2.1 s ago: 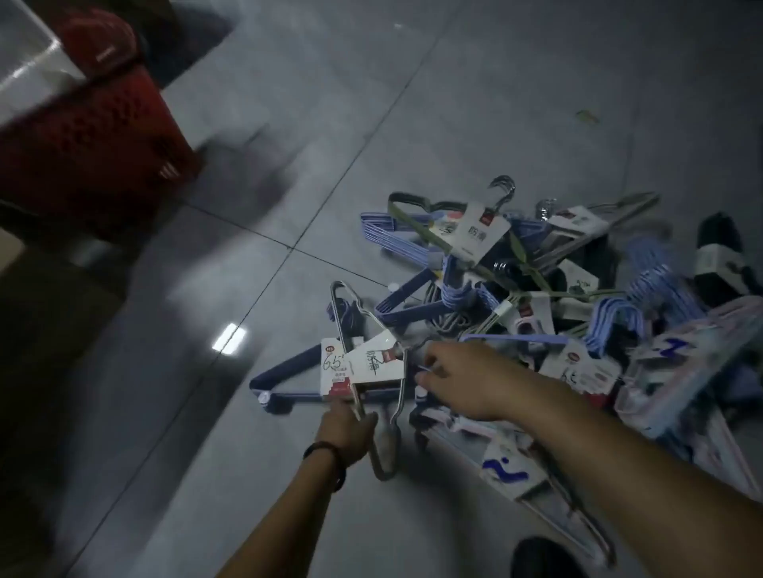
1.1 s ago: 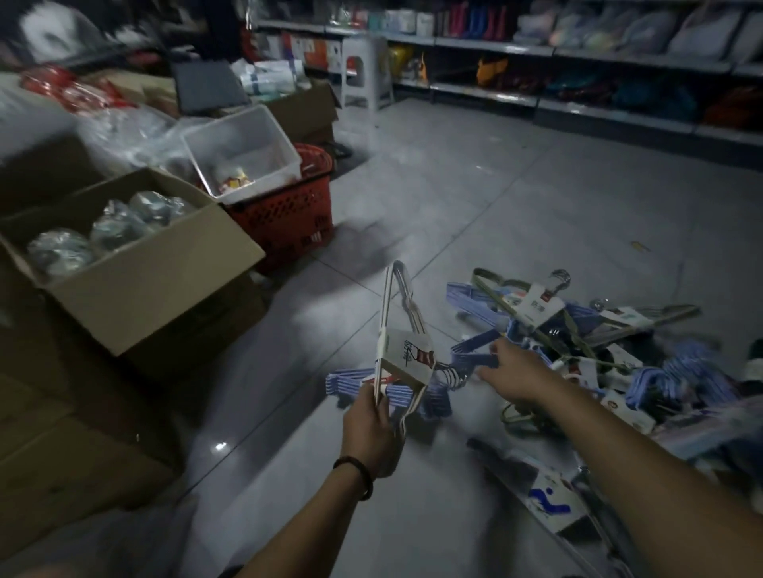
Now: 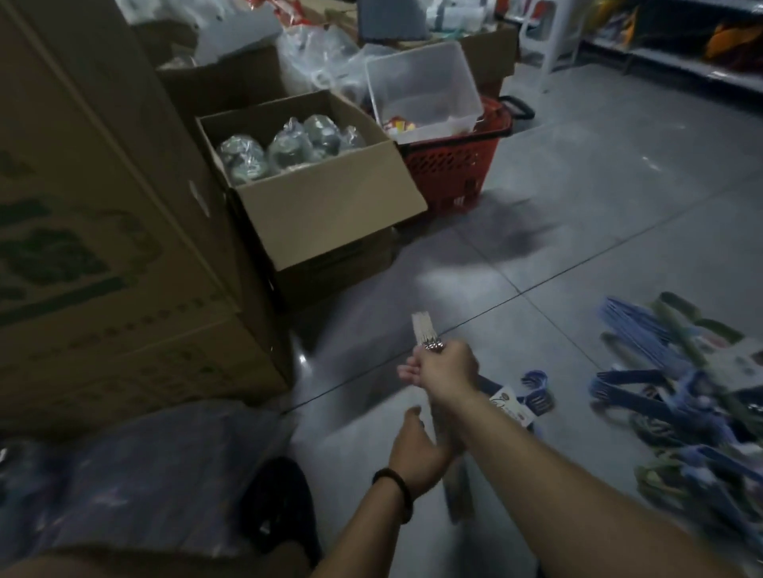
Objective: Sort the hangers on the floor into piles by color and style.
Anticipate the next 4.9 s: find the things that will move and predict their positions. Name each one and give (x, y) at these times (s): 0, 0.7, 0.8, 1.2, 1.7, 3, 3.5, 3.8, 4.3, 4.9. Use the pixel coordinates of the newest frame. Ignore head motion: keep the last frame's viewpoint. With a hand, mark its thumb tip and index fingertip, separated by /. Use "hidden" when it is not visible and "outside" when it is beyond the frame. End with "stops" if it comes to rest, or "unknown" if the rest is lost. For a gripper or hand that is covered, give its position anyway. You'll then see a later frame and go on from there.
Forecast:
beige hanger bundle with white label: (439, 399) (385, 386) (386, 385) (389, 380) (417, 428) stops
beige hanger bundle with white label: outside outside outside outside outside outside outside outside (652, 323) (411, 402)
left hand: (466, 426)/(425, 407) (384, 430)/(369, 415) (379, 437)/(374, 412) (393, 419)/(388, 394) (705, 409)/(693, 411) outside outside outside (632, 373)/(640, 369) (342, 392)/(338, 366)
right hand: (416, 354)/(415, 359) (417, 439)/(422, 425) (406, 441)/(400, 427) (437, 428)/(427, 423) outside outside outside outside (701, 396)/(715, 412) (439, 305)/(451, 307)

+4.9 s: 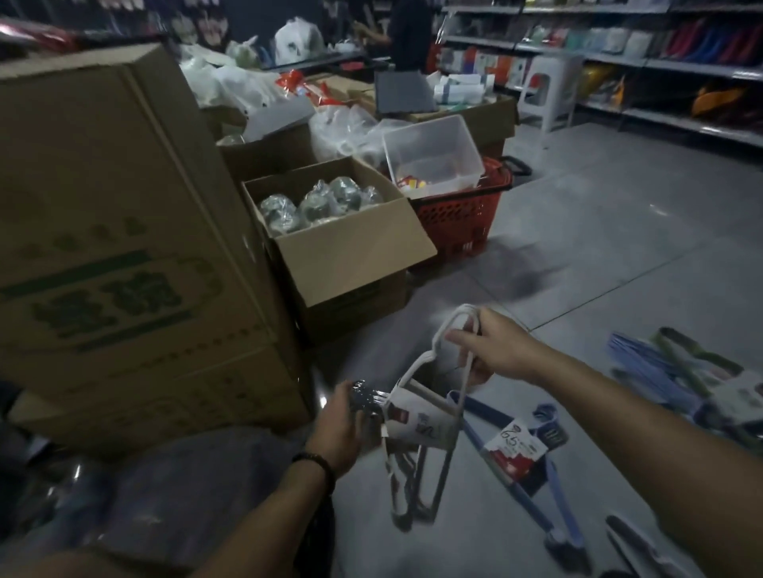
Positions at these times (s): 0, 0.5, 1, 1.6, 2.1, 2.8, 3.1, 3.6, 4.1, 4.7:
blue hanger bundle with red-white label: (515, 450) (515, 450) (515, 450) (514, 448) (510, 452) (571, 444) (542, 429) (517, 424) (505, 427) (529, 446)
beige hanger bundle with white label: (423, 417) (399, 409) (404, 422) stops
left hand: (363, 410)/(359, 387) (340, 406)/(350, 405) (362, 413)/(358, 411) (497, 444)/(496, 447) (523, 470)/(517, 467) (564, 426)/(540, 413) (543, 431)/(525, 426) (498, 423)/(502, 429) (498, 450)/(483, 433) outside
right hand: (445, 331)/(456, 333) (417, 359)/(419, 355) (422, 428)/(422, 417) (549, 468)/(547, 463) (533, 474)/(535, 491) (561, 472)/(572, 457) (524, 489)/(523, 463) (529, 489)/(530, 480) (540, 471)/(536, 475) outside

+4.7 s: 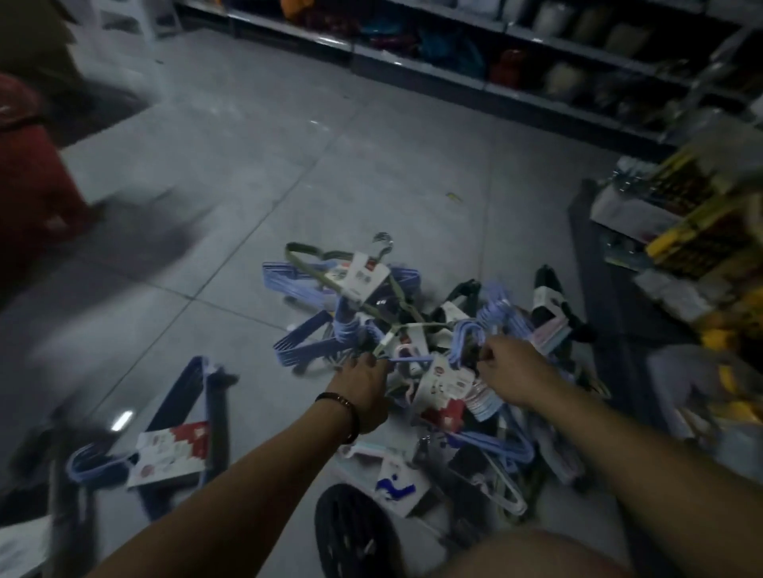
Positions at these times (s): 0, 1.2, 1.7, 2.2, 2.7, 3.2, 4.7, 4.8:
blue hanger bundle with red-white label: (444, 393) (413, 394) (382, 410) (202, 384) (138, 427) (167, 446) (152, 440) (152, 440)
left hand: (391, 399)/(388, 366) (382, 397)/(393, 372) (325, 398)/(352, 377) (114, 477)/(140, 458) (109, 486)/(135, 487) (132, 504)/(136, 487) (398, 575)/(391, 540) (409, 576)/(401, 540)
right hand: (479, 366)/(486, 366) (481, 397)/(487, 381) (496, 394)/(499, 391) (274, 417)/(321, 405) (148, 469)/(139, 454) (175, 479)/(180, 449) (468, 505)/(478, 504) (484, 513)/(493, 521)

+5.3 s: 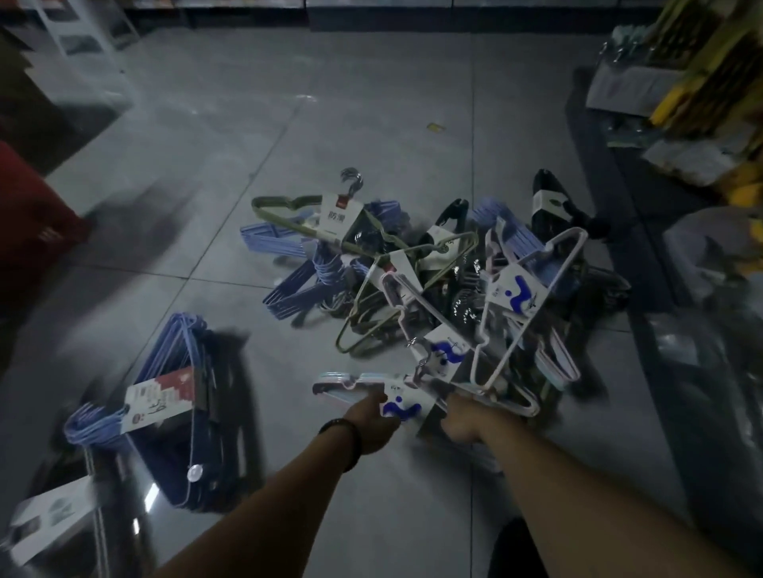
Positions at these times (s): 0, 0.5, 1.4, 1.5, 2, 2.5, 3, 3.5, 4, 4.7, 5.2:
pastel hanger bundle with blue logo: (405, 403) (392, 436) (337, 438) (324, 426) (313, 413) (291, 434) (286, 434) (286, 434) (286, 434) (286, 434) hidden
pastel hanger bundle with blue logo: (517, 293) (517, 293) (517, 293) (517, 293) (517, 293) (517, 293) (523, 294) (527, 289) (488, 257) (289, 403) (273, 433)
left hand: (397, 421)/(394, 399) (368, 407)/(364, 397) (256, 473)/(272, 459) (236, 472)/(243, 465) (269, 458)/(275, 434) (324, 456)/(325, 448) (510, 350)/(496, 334) (509, 344)/(506, 330) (422, 292)/(410, 290) (227, 457)/(228, 431) (236, 477)/(243, 461)
right hand: (450, 424)/(452, 411) (404, 458)/(400, 427) (315, 405)/(290, 374) (309, 377)/(296, 304) (314, 424)/(311, 440) (382, 370)/(382, 366) (516, 332)/(524, 335) (523, 305)/(519, 326) (517, 292)/(506, 294) (318, 441)/(317, 444) (298, 470)/(314, 459)

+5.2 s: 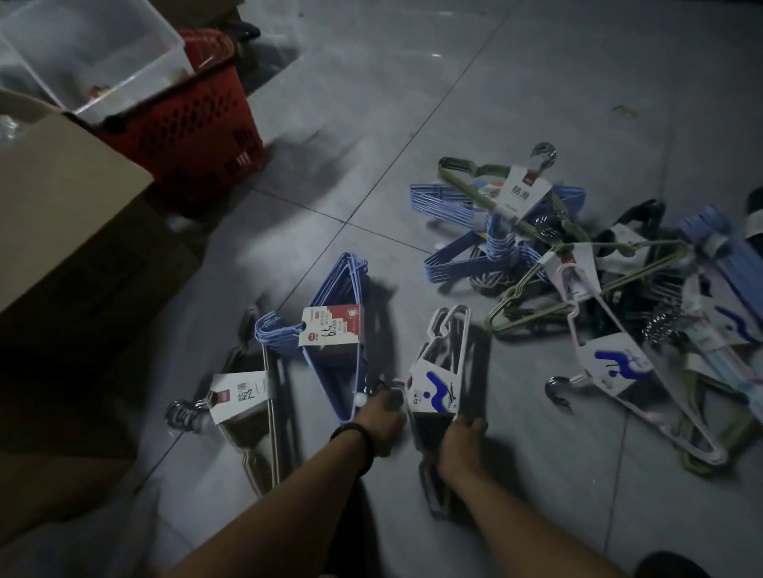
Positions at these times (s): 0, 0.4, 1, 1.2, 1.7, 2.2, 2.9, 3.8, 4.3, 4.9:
pastel hanger bundle with blue logo: (434, 389) (436, 388) (458, 395) (458, 395) (458, 395) (458, 395) hidden hidden hidden hidden
pastel hanger bundle with blue logo: (614, 364) (614, 364) (614, 364) (615, 364) (604, 363) (553, 318) (441, 390) (468, 393) hidden hidden
pastel hanger bundle with blue logo: (727, 322) (727, 322) (727, 322) (727, 322) (727, 322) (727, 322) (727, 322) (742, 328) (694, 327) (702, 325)
left hand: (401, 416)/(404, 404) (435, 426)/(429, 417) (590, 400)/(567, 379) (586, 405)/(555, 379) (560, 399)/(537, 369) (485, 353)/(464, 307) (420, 426)/(407, 386) (700, 411)/(686, 383) (688, 347)/(666, 324) (739, 279)/(709, 270)
right hand: (446, 429)/(457, 424) (457, 418)/(460, 424) (687, 391)/(691, 370) (664, 388)/(667, 371) (631, 385)/(628, 361) (588, 350)/(578, 322) (458, 420)/(462, 405) outside (748, 433)/outside (741, 382)/(726, 387)

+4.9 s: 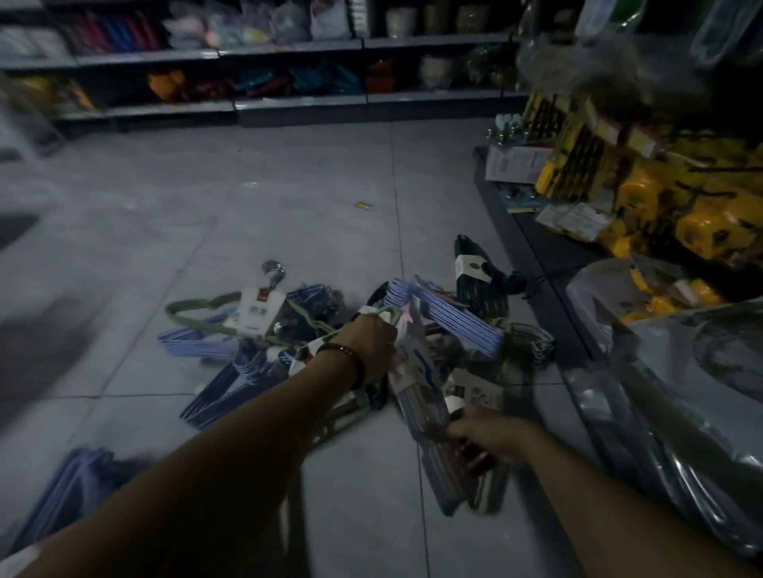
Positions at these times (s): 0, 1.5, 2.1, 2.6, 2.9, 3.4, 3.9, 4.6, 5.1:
pastel hanger bundle with blue logo: (420, 379) (197, 569) (178, 576) (186, 566) stops
green hanger bundle with white label: (323, 368) (323, 368) (323, 368) (320, 377) (319, 381) (324, 365) (363, 488) (365, 577) (371, 533)
left hand: (397, 346)/(386, 342) outside (263, 530)/(264, 458) (258, 481)/(244, 435) (258, 484)/(247, 435) (253, 483)/(260, 457) (209, 459)/(238, 488) outside (284, 557)/(299, 540)
right hand: (422, 440)/(434, 438) outside (323, 450)/(316, 457) (318, 399)/(332, 391) (323, 386)/(332, 386) (335, 361)/(329, 356) (381, 445)/(371, 409) (450, 520)/(409, 562) outside

